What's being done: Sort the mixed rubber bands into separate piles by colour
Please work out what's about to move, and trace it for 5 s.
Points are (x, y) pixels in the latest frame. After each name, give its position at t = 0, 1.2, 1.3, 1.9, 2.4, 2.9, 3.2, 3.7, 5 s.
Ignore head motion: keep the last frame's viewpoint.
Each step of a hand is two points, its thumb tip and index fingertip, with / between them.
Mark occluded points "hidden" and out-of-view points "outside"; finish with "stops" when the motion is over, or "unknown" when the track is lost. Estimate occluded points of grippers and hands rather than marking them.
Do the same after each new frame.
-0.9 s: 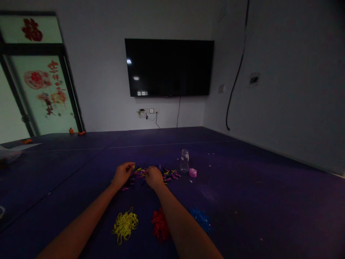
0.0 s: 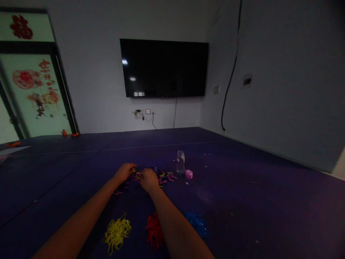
small bunch of yellow rubber bands: hidden hidden hidden hidden hidden (135, 170) (137, 171) (138, 168) (121, 218)
left hand: (133, 172)/(138, 170) (121, 178)/(125, 181) (120, 179)/(123, 182) (128, 176)/(134, 177) (128, 176)/(132, 177) (131, 171)/(134, 173) (134, 171)/(137, 173) (135, 171)/(137, 172) (115, 217)/(122, 220)
right hand: (142, 177)/(139, 177) (142, 177)/(139, 177) (142, 177)/(139, 177) (142, 176)/(139, 177) (141, 177)/(139, 177) (141, 174)/(136, 172) (141, 169)/(136, 168) (140, 167)/(136, 165) (145, 172)/(139, 171)

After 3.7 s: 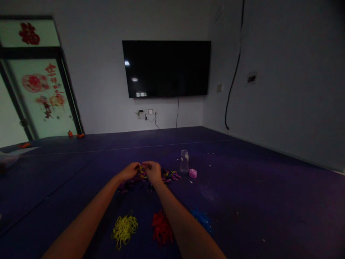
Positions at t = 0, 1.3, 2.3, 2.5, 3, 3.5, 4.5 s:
small bunch of yellow rubber bands: (142, 168) (127, 215) hidden hidden hidden hidden hidden
left hand: (139, 170)/(141, 171) (121, 214)/(129, 218) unknown
right hand: (144, 167)/(140, 164) (149, 171)/(143, 170) (145, 178)/(144, 178) stops

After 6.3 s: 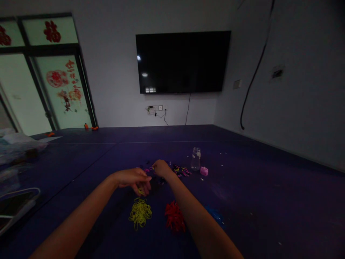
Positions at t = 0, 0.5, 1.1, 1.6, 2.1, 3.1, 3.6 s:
left hand: (152, 179)/(150, 191) (149, 169)/(146, 176) (142, 165)/(142, 169) (150, 171)/(154, 167) unknown
right hand: (155, 170)/(151, 169) (155, 172)/(154, 171) (151, 172)/(145, 174) (157, 173)/(153, 169) unknown

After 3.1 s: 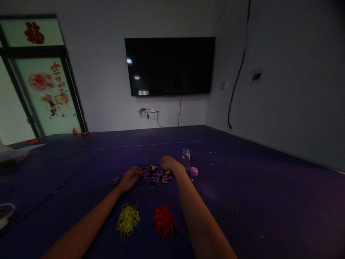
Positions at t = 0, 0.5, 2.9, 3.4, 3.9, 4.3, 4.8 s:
left hand: (143, 173)/(145, 177) (143, 173)/(145, 175) (139, 168)/(141, 167) (140, 169)/(141, 168) stops
right hand: (163, 167)/(161, 167) (154, 172)/(153, 171) (154, 170)/(153, 170) (154, 172)/(153, 170) (148, 168)/(144, 169) (154, 169)/(150, 168) (154, 173)/(152, 170)

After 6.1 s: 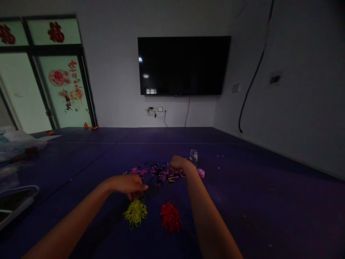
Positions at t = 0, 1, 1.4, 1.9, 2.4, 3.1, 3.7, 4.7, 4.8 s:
left hand: (151, 189)/(143, 202) (147, 166)/(142, 175) (145, 165)/(141, 175) (148, 172)/(148, 172) (148, 171)/(147, 175) (149, 174)/(148, 172) (147, 173)/(145, 172) (141, 186)/(144, 189) (142, 184)/(144, 188)
right hand: (172, 167)/(171, 172) (168, 173)/(166, 174) (166, 170)/(166, 173) (161, 166)/(162, 170) (168, 173)/(167, 173) (152, 171)/(152, 176) (149, 171)/(146, 175) (176, 183)/(176, 184) (176, 183)/(176, 185)

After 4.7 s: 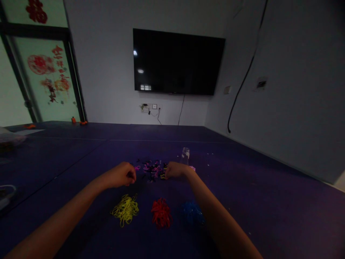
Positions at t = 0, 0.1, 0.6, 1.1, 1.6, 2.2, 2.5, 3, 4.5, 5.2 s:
small bunch of yellow rubber bands: (163, 176) (163, 176) (163, 176) (161, 175) (162, 173) (160, 174) (161, 174) (162, 171) (163, 169) (161, 168)
left hand: (133, 183)/(135, 186) (134, 182)/(136, 185) (137, 176)/(138, 180) (135, 172)/(135, 176) (118, 175)/(119, 178) (118, 176)/(120, 177) (121, 170)/(124, 172) (122, 168)/(124, 171) (130, 168)/(130, 172) (131, 170)/(132, 174)
right hand: (167, 180)/(167, 181) (167, 180)/(167, 181) (167, 174)/(163, 175) (165, 176)/(163, 177) (166, 172)/(163, 174) (163, 175)/(157, 174) (163, 176)/(161, 177) (165, 171)/(163, 172) (165, 170)/(163, 171) (164, 169)/(161, 169)

